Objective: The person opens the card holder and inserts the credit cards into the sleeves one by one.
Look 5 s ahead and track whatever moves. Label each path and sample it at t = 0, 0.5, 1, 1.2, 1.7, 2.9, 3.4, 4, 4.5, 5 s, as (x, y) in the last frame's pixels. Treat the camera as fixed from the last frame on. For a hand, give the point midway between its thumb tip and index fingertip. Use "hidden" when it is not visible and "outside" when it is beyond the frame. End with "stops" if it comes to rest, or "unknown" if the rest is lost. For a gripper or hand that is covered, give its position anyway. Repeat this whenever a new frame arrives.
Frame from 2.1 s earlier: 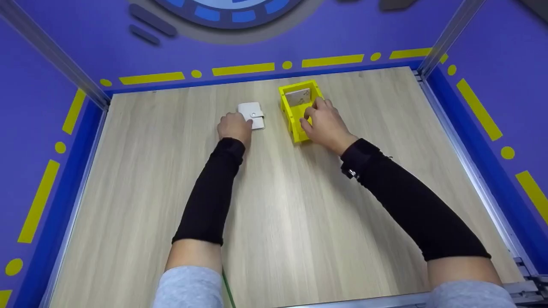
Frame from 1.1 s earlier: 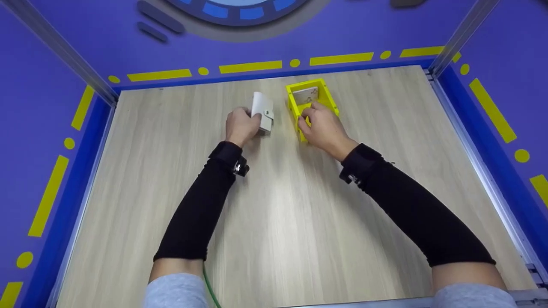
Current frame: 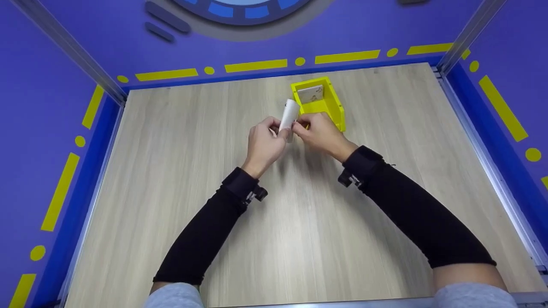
white card holder: (289, 115) (287, 117) (287, 121) (286, 124) (289, 125) (293, 136) (293, 138) (292, 139) (293, 140) (289, 146)
left hand: (289, 132) (285, 130) (282, 132) (281, 133) (283, 134) (286, 149) (287, 150) (289, 151) (291, 150) (271, 141)
right hand: (297, 131) (302, 128) (306, 124) (304, 126) (304, 126) (300, 134) (301, 137) (299, 140) (301, 140) (306, 145)

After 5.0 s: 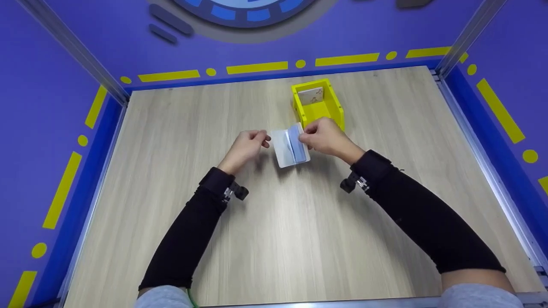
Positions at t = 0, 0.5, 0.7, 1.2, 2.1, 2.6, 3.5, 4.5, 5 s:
white card holder: (289, 146) (289, 154) (288, 156) (289, 162) (291, 165) stops
left hand: (271, 141) (272, 146) (273, 151) (269, 161) stops
right hand: (306, 145) (308, 150) (307, 152) (310, 157) (319, 159) (308, 151) (309, 156) (308, 154) (299, 151)

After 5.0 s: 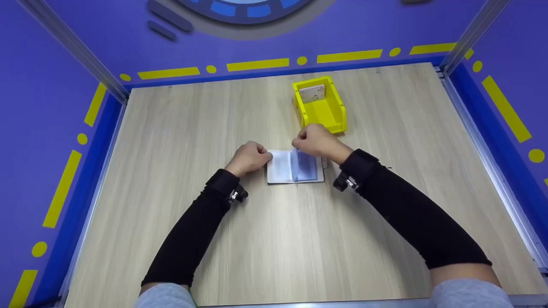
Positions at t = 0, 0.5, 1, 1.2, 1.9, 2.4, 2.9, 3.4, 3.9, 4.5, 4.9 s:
right hand: (300, 150) (285, 155) (289, 153) (294, 147) (324, 102) (330, 95) (326, 87) (324, 85) (324, 83) (326, 87) (333, 88)

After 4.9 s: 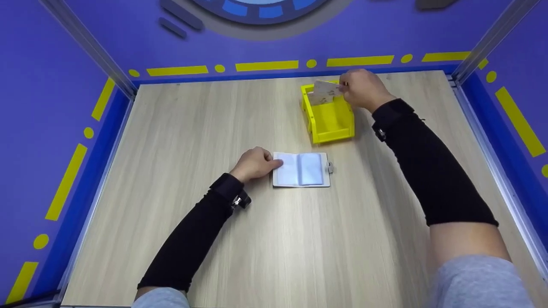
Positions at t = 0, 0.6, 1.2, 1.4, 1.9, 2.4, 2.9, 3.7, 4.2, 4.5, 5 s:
pale pink credit card: (327, 90) (317, 95) (306, 155) (309, 161) (308, 163) (306, 163) (300, 166) (294, 168) (290, 169) stops
right hand: (343, 93) (333, 107) (323, 163) (324, 168) (324, 171) (323, 173) (318, 177) (310, 181) (307, 182) (306, 182) (300, 172)

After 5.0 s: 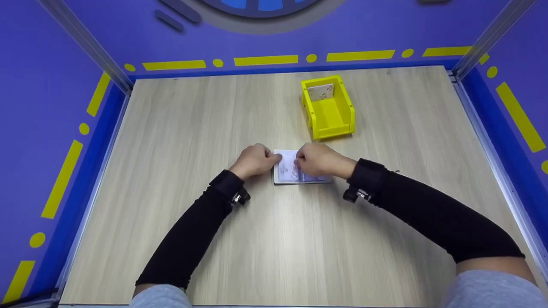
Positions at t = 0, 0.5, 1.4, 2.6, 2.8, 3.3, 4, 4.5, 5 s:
right hand: (300, 169) (319, 154) (320, 159) (314, 152) (316, 151) (299, 149) (293, 157) (299, 139) (333, 108)

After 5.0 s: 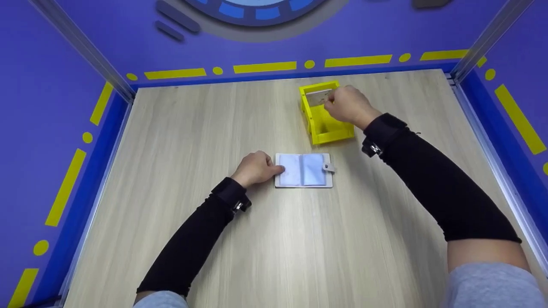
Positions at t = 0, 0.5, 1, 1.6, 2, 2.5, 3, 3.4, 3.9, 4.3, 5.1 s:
pale pink credit card: (319, 98) (319, 98) (318, 98) (319, 98) (319, 97) (319, 93) (322, 83) (319, 88) (306, 138) (309, 158) (310, 163)
right hand: (331, 113) (337, 96) (335, 93) (332, 89) (333, 87) (334, 86) (337, 88) (334, 99) (325, 149) (328, 166) (330, 171)

